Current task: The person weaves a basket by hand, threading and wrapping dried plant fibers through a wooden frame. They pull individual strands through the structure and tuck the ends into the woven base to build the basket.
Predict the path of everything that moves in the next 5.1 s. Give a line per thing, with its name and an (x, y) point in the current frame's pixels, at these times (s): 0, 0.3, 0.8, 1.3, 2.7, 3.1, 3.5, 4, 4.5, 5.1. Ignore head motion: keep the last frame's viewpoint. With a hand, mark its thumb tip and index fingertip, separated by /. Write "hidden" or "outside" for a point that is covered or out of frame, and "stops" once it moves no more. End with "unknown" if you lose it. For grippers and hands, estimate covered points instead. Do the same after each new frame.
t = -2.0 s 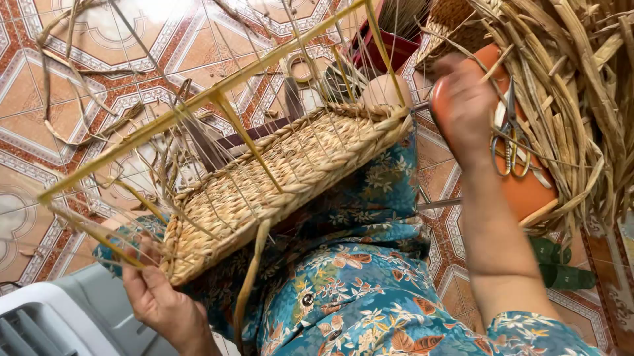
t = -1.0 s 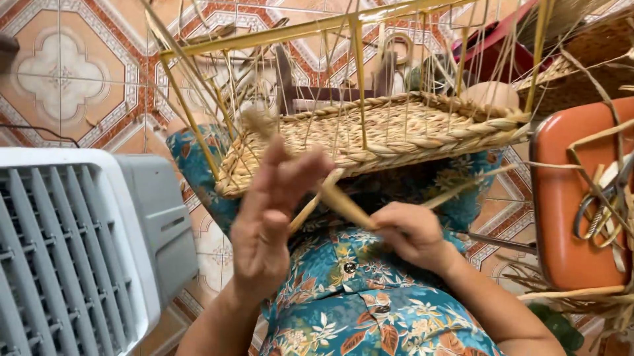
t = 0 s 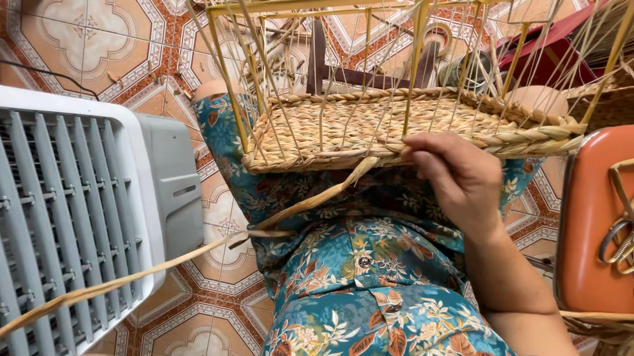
woven basket with yellow frame: (396, 121) (403, 122) (411, 122) stops
dried plant fiber strand: (302, 205) (364, 172) (265, 197) (255, 195) hidden hidden (315, 191) (251, 206) (282, 138) (254, 124)
dried plant fiber strand: (261, 195) (209, 193) (473, 209) (486, 267) (196, 175) (262, 189) (191, 233) (194, 168) (193, 153) (153, 202)
right hand: (417, 153)/(412, 136) (376, 146)/(381, 135) (393, 174)/(400, 167) (384, 186)/(392, 178) (363, 145)/(362, 137) (351, 137)/(356, 132) (351, 141)/(355, 135) (360, 144)/(354, 126) (337, 145)/(339, 135) (337, 135)/(335, 129)

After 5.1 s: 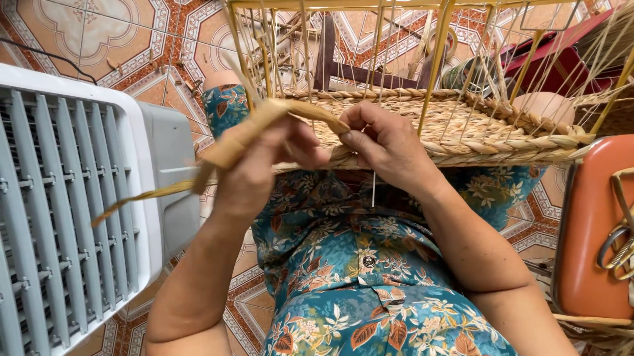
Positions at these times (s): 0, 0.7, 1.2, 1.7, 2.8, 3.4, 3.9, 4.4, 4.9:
dried plant fiber strand: (260, 121) (296, 148) (285, 161) (280, 157) (302, 168) (303, 161) (227, 127) (236, 150) (144, 165)
dried plant fiber strand: (158, 193) (306, 163) (280, 189) (219, 229) (270, 144) (191, 178) (135, 215) (145, 219) (272, 176)
left hand: (291, 125)/(309, 126) (291, 159)/(282, 136) (269, 162)/(258, 155) (271, 167)/(278, 155) (278, 176)/(226, 107) (289, 186)/(293, 149) (259, 167)/(250, 158) (261, 129)/(278, 124) (256, 160)/(211, 116)
right hand: (344, 134)/(342, 128) (336, 143)/(336, 136) (334, 139)/(340, 134) (326, 167)/(321, 139) (317, 148)/(309, 140) (330, 134)/(327, 126) (303, 147)/(308, 139) (312, 137)/(310, 130) (298, 151)/(294, 136)

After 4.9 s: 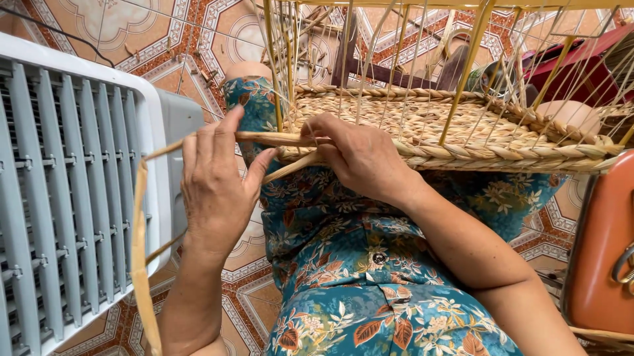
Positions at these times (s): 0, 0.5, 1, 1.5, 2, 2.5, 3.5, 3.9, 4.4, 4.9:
dried plant fiber strand: (163, 151) (196, 187) (290, 156) (300, 169) (277, 166) (247, 158) (274, 42) (270, 41) (219, 141) (236, 133)
dried plant fiber strand: (287, 170) (186, 237) (196, 77) (258, 115) (183, 162) (253, 151) (269, 163) (225, 190) stops
left hand: (274, 153)/(233, 106) (295, 187)/(295, 144) (278, 146)/(266, 138) (292, 149)/(296, 145) (262, 166)/(243, 132) (237, 170)/(234, 151) (268, 106)/(288, 112) (249, 118)/(251, 117) (173, 132)/(180, 129) (292, 171)/(269, 144)
right hand: (316, 146)/(313, 131) (327, 129)/(328, 118) (304, 137)/(306, 128) (302, 137)/(301, 131) (300, 137)/(302, 126) (283, 164)/(282, 146) (283, 132)/(281, 130) (331, 105)/(321, 100) (337, 114)/(328, 109) (246, 113)/(251, 103)

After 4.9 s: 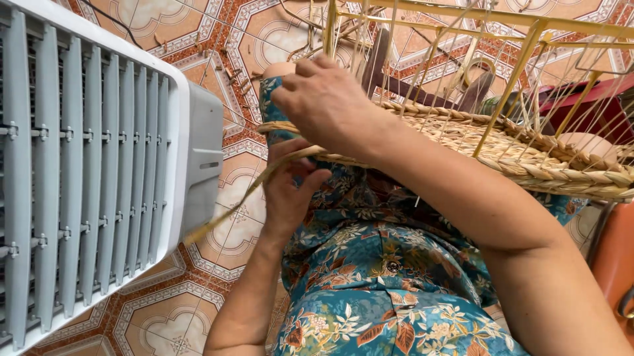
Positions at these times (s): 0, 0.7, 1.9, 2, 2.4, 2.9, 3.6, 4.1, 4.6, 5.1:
dried plant fiber strand: (275, 127) (263, 151) (250, 117) (260, 120) (273, 143) (451, 119) (443, 55) (402, 167) (552, 134) (492, 190)
dried plant fiber strand: (253, 186) (236, 158) (392, 190) (377, 208) (351, 206) (351, 200) (339, 203) (344, 202) (394, 139) (373, 83)
left hand: (324, 170)/(305, 141) (310, 131)/(308, 123) (304, 140)/(306, 119) (311, 142)/(317, 121) (340, 134)/(341, 127) (339, 133)/(340, 122) (330, 121)/(331, 118) (337, 122)/(347, 119) (347, 143)/(350, 136) (343, 127)/(345, 124)
right hand: (289, 108)/(294, 100) (306, 159)/(305, 150) (354, 169)/(350, 160) (350, 182)/(341, 173) (358, 163)/(368, 134) (490, 110)/(480, 105) (381, 133)/(376, 131) (426, 185)/(443, 180) (402, 145)/(395, 137) (372, 143)/(372, 137)

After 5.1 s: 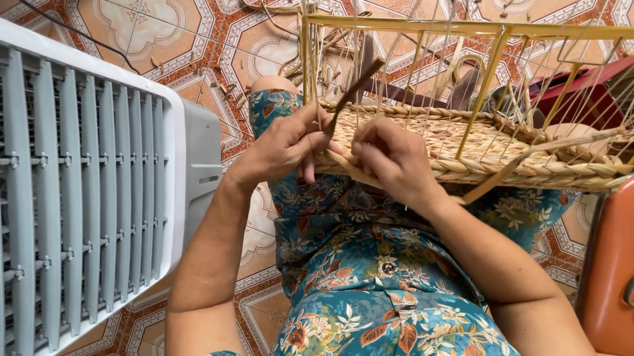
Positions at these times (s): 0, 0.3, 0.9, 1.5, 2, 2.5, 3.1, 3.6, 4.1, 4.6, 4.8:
woven basket with yellow frame: (456, 138) (462, 138) (451, 127) (462, 135) (466, 141) (456, 118) (443, 124) (441, 125) (448, 123) (456, 128) (453, 129)
dried plant fiber strand: (485, 186) (399, 198) (358, 191) (358, 186) (358, 186) (358, 186) (370, 181) (344, 173) (362, 175) (386, 179) (399, 193)
dried plant fiber strand: (352, 91) (373, 149) hidden hidden hidden hidden hidden hidden hidden hidden hidden
dried plant fiber strand: hidden hidden hidden outside outside (498, 198) (469, 167) (472, 167) (512, 161) (469, 111) (464, 108)
left hand: (326, 135)/(329, 132) (344, 142)/(348, 135) (286, 120)/(289, 121) (312, 124)/(305, 123) (324, 133)/(319, 125) (383, 198)/(386, 188) (327, 140)/(322, 132) (326, 141)/(323, 135) (351, 149)/(355, 133) (332, 136)/(340, 125) (347, 131)/(349, 132)
right hand: (356, 149)/(355, 143) (387, 154)/(393, 135) (442, 220)/(449, 202) outside outside (403, 213)/(402, 192) (359, 138)/(367, 130) (337, 145)/(348, 134) (393, 147)/(394, 136) (392, 101)/(386, 108) (432, 139)/(413, 137)

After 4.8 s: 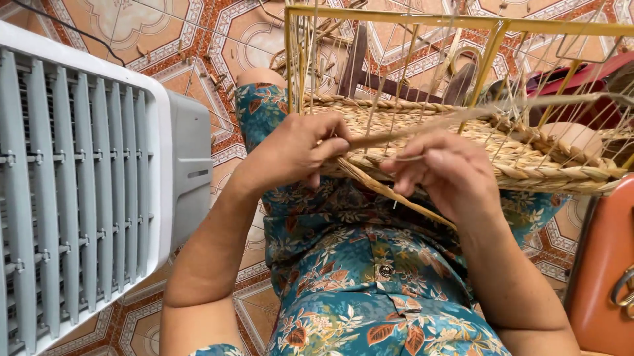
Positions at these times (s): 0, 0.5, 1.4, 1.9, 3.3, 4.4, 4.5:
dried plant fiber strand: (396, 198) (420, 201) (447, 153) (493, 152) (394, 167) (410, 168) (404, 166)
dried plant fiber strand: (466, 115) (420, 152) (487, 167) (431, 189) (505, 116) (411, 149) (410, 154)
left hand: (344, 137)/(346, 137) (332, 125)/(335, 124) (353, 147)/(351, 137) (367, 142)/(365, 137) (368, 149)/(374, 137) (385, 138)/(388, 114) (397, 153)/(406, 106)
right hand: (432, 148)/(413, 146) (422, 164)/(434, 151) (387, 148)/(380, 114) (419, 174)/(414, 151) (403, 134)/(403, 118) (414, 188)/(433, 161) (415, 181)/(424, 165)

